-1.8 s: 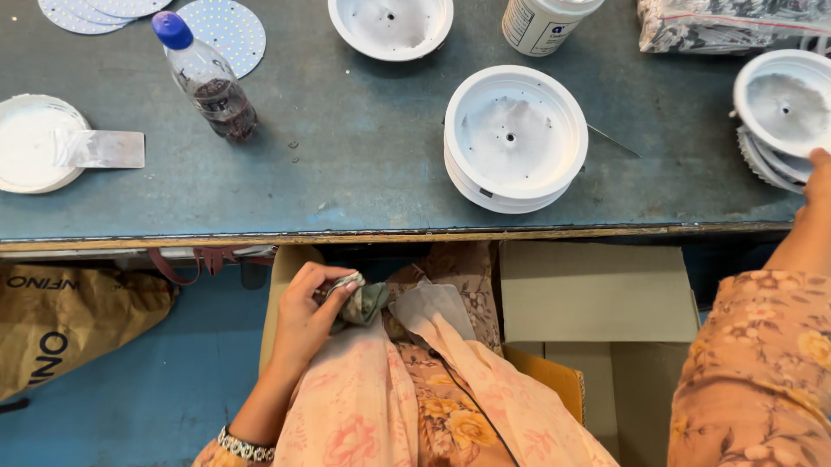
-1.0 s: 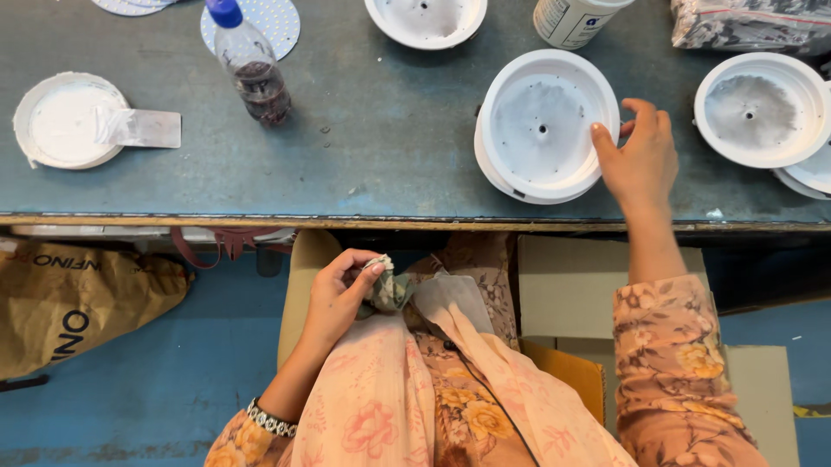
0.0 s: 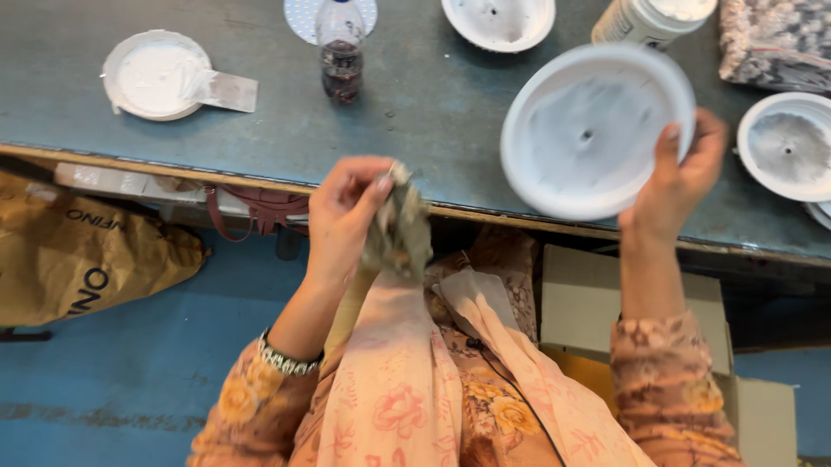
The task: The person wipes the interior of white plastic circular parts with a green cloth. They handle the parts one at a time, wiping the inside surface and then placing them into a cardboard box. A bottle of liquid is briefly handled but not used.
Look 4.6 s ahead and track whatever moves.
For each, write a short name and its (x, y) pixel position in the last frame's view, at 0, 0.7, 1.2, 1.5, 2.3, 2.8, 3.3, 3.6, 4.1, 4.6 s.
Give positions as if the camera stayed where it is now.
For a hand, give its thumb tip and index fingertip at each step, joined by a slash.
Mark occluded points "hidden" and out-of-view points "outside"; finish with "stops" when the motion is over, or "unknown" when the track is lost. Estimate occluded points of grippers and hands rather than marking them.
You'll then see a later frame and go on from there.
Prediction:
green cloth: (399, 227) (463, 167) (431, 249) (450, 213) (431, 230) (439, 252) (450, 202) (383, 242) (408, 287) (438, 271)
white plastic circular part: (596, 132) (474, 233) (485, 235) (464, 249) (482, 245) (515, 248) (500, 252) (497, 248) (518, 230) (535, 207)
left hand: (388, 183)/(388, 169) (468, 147)/(464, 140) (423, 171)/(424, 168) (460, 174)/(460, 166) (436, 178)/(438, 170) (453, 189)/(447, 185) (478, 183)/(473, 174) (540, 217)/(558, 209) (426, 224)/(431, 223) (442, 244)/(450, 242)
right hand: (673, 123)/(685, 114) (516, 239)/(538, 196) (533, 243)/(559, 203) (520, 289)/(521, 223) (522, 305)/(518, 252) (551, 297)/(552, 244) (541, 294)/(535, 247) (531, 293)/(530, 252) (549, 277)/(554, 229) (557, 261)/(572, 212)

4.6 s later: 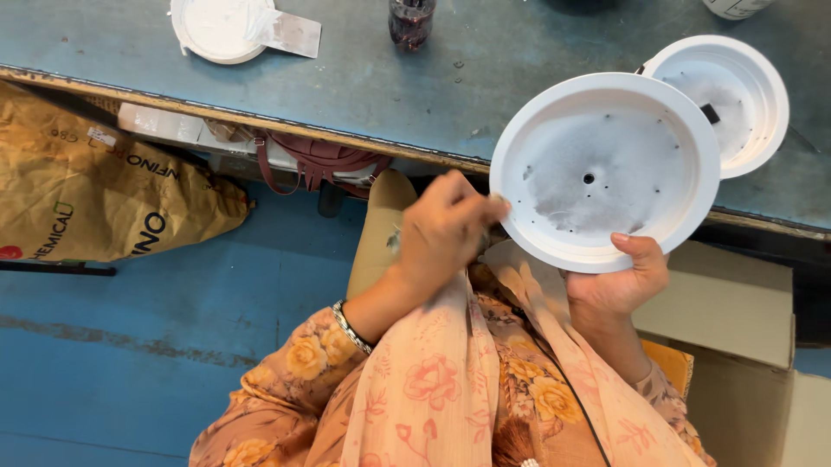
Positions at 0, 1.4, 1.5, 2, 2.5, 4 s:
green cloth: (486, 239) (457, 262) (456, 263) (462, 261) (449, 258) (443, 228)
white plastic circular part: (602, 174) (564, 201) (563, 200) (578, 206) (565, 198) (546, 211)
left hand: (492, 211)/(502, 209) (459, 190)/(480, 190) (458, 191)/(476, 189) (475, 189)/(494, 189) (460, 183)/(479, 181) (461, 168)/(463, 161)
right hand: (618, 236)/(638, 184) (680, 225)/(612, 181) (677, 225)/(610, 181) (693, 243)/(630, 191) (691, 232)/(618, 185) (639, 210)/(597, 176)

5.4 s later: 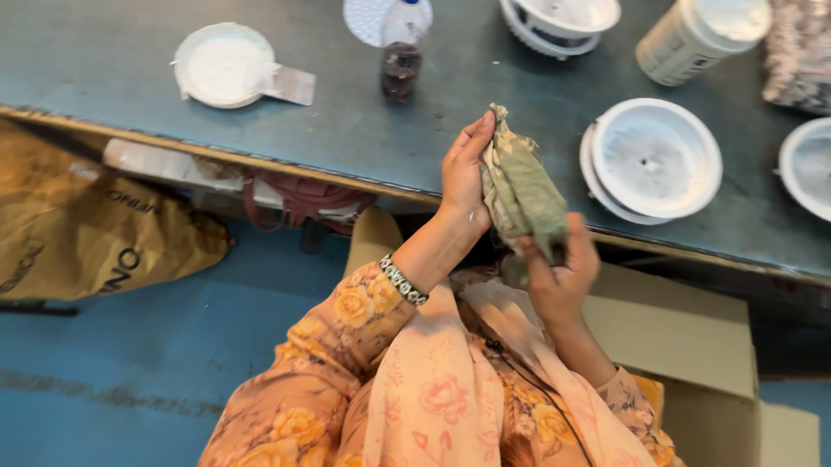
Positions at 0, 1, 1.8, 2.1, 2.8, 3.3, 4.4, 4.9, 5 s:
green cloth: (523, 192) (525, 213) (477, 222) (469, 236) (443, 249) (476, 236) (506, 170) (473, 183) (488, 199)
white plastic circular part: (656, 157) (656, 157) (656, 157) (650, 157) (658, 159) (539, 221) (533, 240) (511, 267) (500, 268)
left hand: (486, 123)/(495, 126) (523, 145)/(531, 148) (424, 177)/(433, 179) (460, 212)/(470, 201) (409, 181)/(428, 190) (573, 265)/(619, 245) (489, 203)/(521, 165) (532, 220)/(569, 207) (546, 255)/(589, 245)
right hand: (521, 236)/(547, 217) (510, 250)/(521, 242) (719, 204)/(714, 197) (689, 182)/(700, 176) (733, 167)/(723, 148) (684, 237)/(613, 184) (611, 249)/(597, 212) (542, 291)/(549, 232) (539, 286)/(542, 240)

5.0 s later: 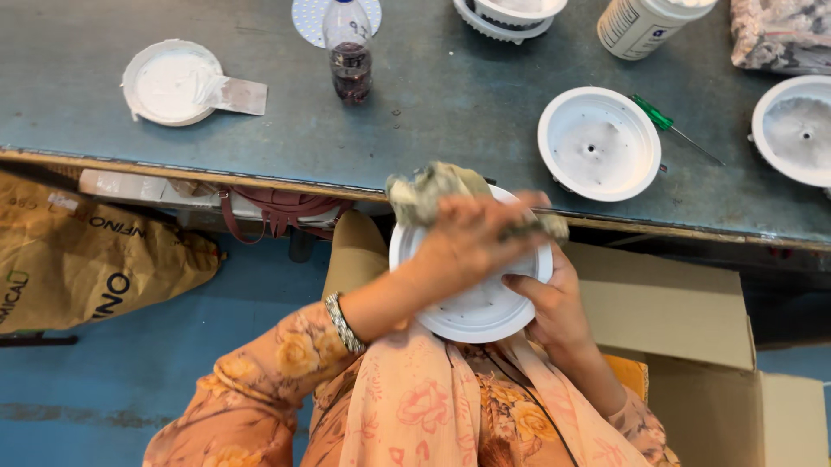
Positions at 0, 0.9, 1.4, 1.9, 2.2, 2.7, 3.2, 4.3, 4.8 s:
green cloth: (448, 195) (434, 187) (438, 189) (443, 192) (446, 194) (462, 184) (436, 188) (426, 208) (440, 205)
white plastic circular part: (471, 263) (483, 251) (485, 250) (487, 251) (489, 249) (476, 253) (487, 254) (479, 274) (486, 261)
left hand: (511, 248)/(551, 235) (499, 238)/(531, 211) (500, 236)/(533, 209) (512, 251)/(539, 235) (514, 247)/(544, 228) (463, 214)/(485, 195) (500, 231)/(528, 207) (492, 243)/(527, 229) (470, 233)/(501, 207)
right hand: (510, 280)/(512, 233) (523, 280)/(529, 222) (523, 281)/(530, 220) (525, 277)/(533, 218) (526, 277)/(536, 221) (522, 283)/(521, 227) (521, 287)/(536, 233) (510, 293)/(521, 228) (520, 288)/(534, 225)

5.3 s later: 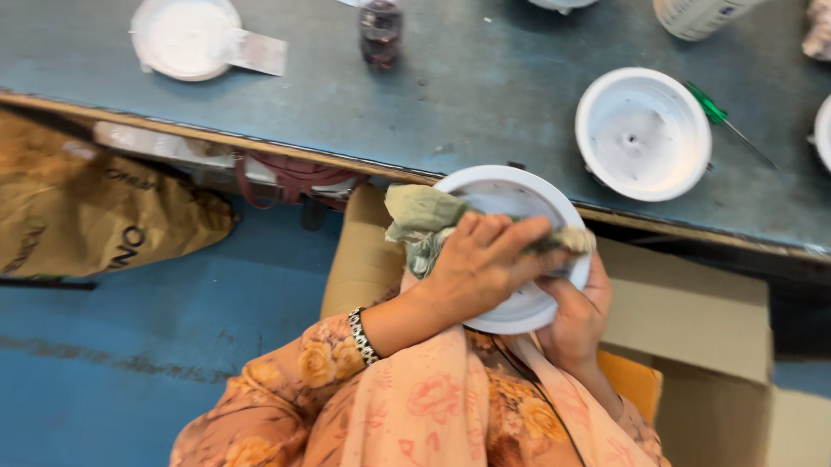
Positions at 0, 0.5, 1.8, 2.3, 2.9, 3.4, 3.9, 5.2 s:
green cloth: (431, 223) (432, 195) (429, 207) (436, 218) (458, 194) (379, 224) (455, 259) (416, 231)
white plastic circular part: (505, 249) (510, 243) (491, 264) (488, 268) (488, 269) (489, 270) (491, 267) (462, 271)
left hand: (526, 258)/(560, 243) (499, 226)/(533, 195) (510, 261)/(542, 243) (520, 270)/(557, 251) (470, 221)/(502, 199) (373, 207)/(399, 177) (473, 222)/(487, 198) (525, 253)/(528, 248)
right hand: (544, 277)/(561, 220) (541, 281)/(570, 215) (532, 297)/(544, 216) (532, 297)/(545, 216) (529, 304)/(545, 220) (539, 303)/(553, 222) (546, 272)/(544, 223) (508, 304)/(516, 236)

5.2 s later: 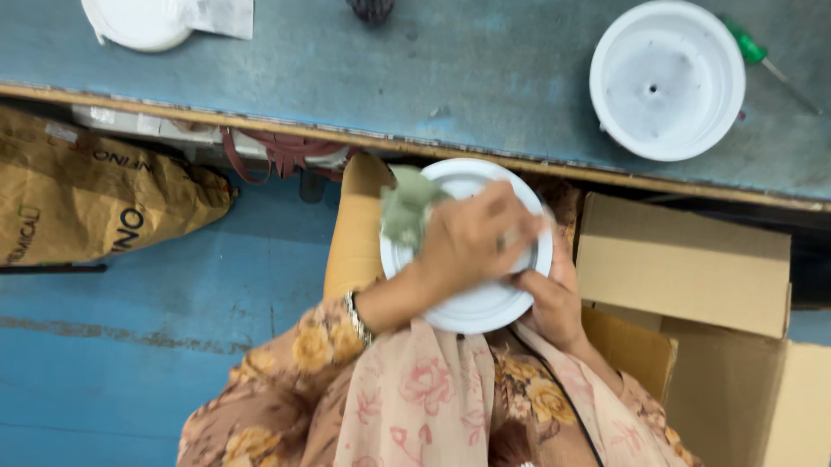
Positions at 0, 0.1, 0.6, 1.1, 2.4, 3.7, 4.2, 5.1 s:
green cloth: (413, 208) (406, 203) (421, 223) (419, 200) (441, 200) (417, 208) stops
white plastic circular part: (466, 246) (467, 250) (468, 256) (474, 246) (476, 266) (462, 257) stops
left hand: (532, 226)/(535, 221) (522, 202)/(516, 200) (539, 240)/(536, 239) (546, 232)/(540, 231) (483, 187)/(475, 181) (532, 250)/(540, 248) (528, 260)/(528, 258) (530, 265)/(525, 258)
right hand: (516, 280)/(523, 206) (515, 285)/(522, 204) (518, 279)/(531, 209) (526, 287)/(530, 221) (550, 305)/(525, 234) (514, 294)/(506, 270) (510, 292)/(501, 267) (514, 301)/(508, 266)

